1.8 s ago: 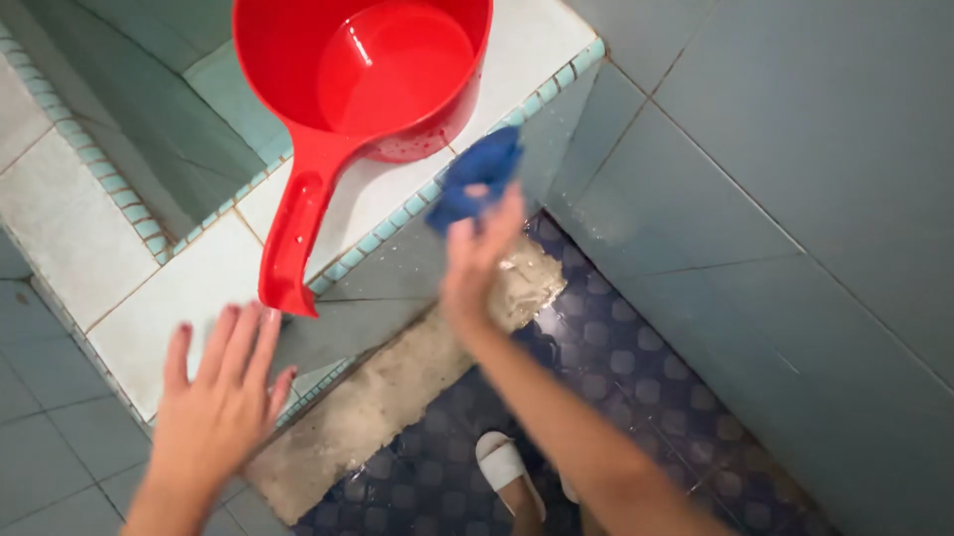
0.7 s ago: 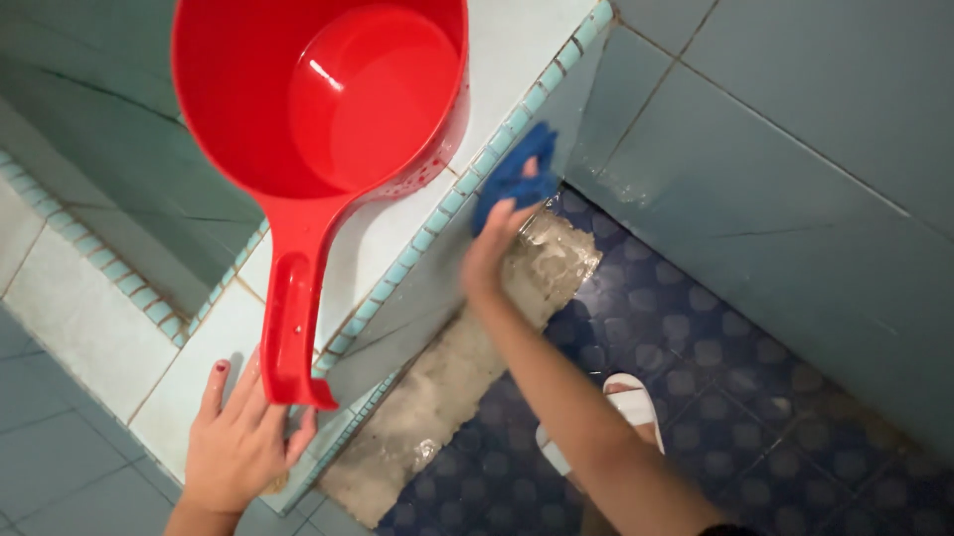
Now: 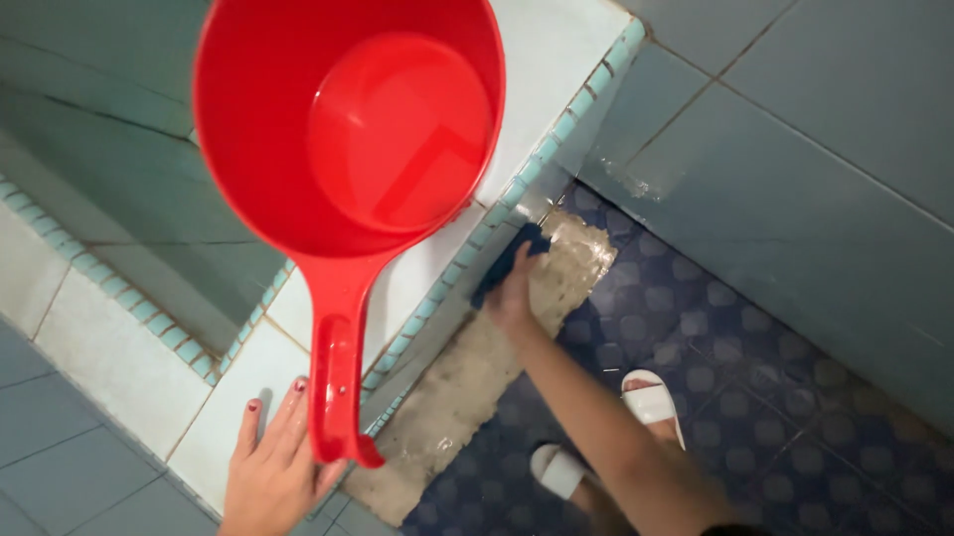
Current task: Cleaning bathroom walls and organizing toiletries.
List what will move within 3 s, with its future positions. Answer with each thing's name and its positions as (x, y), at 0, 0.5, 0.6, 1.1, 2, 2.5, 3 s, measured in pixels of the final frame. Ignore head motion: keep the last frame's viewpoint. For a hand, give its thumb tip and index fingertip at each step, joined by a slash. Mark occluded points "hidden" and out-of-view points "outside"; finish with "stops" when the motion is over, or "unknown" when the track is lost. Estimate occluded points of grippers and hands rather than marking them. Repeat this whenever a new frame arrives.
blue cleaning cloth: (510, 261) (465, 303) (436, 334) (469, 295) (421, 354) (423, 348) (449, 312)
red plastic water dipper: (350, 164) (350, 164) (350, 164) (350, 164) (350, 164) (461, 54) (516, 52)
left hand: (342, 454)/(319, 402) (337, 448)/(322, 398) (334, 450)/(318, 398) (330, 434)/(318, 389) (299, 331)/(305, 287) (648, 250)/(540, 168) outside/(366, 512)
right hand: (529, 239)/(518, 229) (446, 332)/(480, 291) (398, 379)/(427, 335) (467, 317)/(487, 282) (350, 356)/(426, 329) (349, 343)/(440, 330) (359, 335)/(470, 297)

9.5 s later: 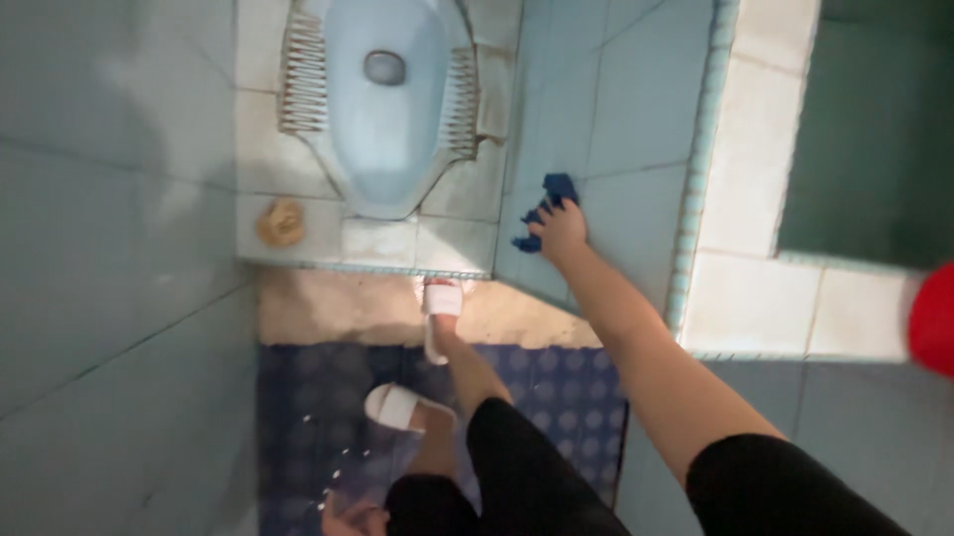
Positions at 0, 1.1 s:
blue cleaning cloth: (549, 205) (557, 483)
left hand: (370, 498)/(320, 488) outside
right hand: (541, 242)/(533, 226) (668, 467)/(570, 429)

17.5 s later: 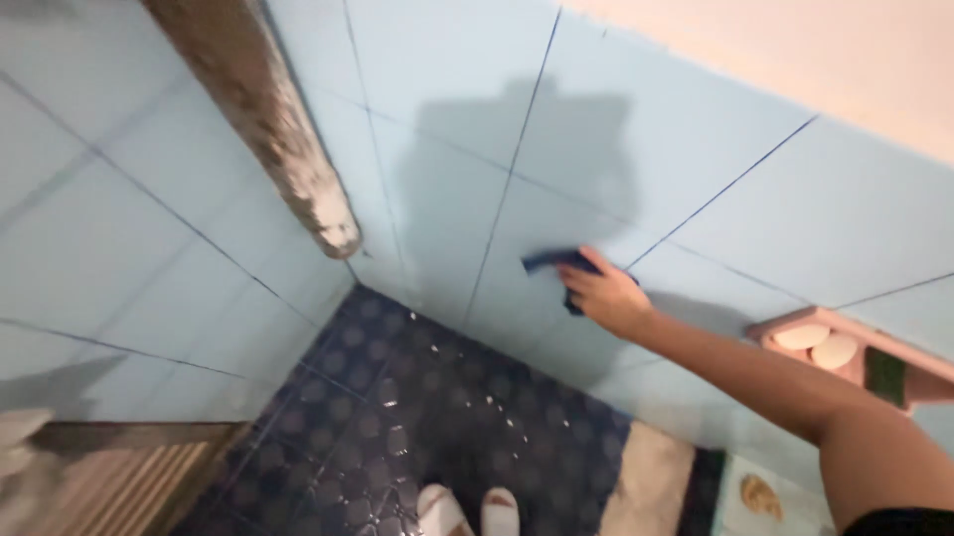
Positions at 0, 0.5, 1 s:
blue cleaning cloth: (571, 271) (619, 242) (548, 336)
right hand: (594, 308)/(586, 299) (643, 280)/(621, 268) (572, 322)/(560, 298)

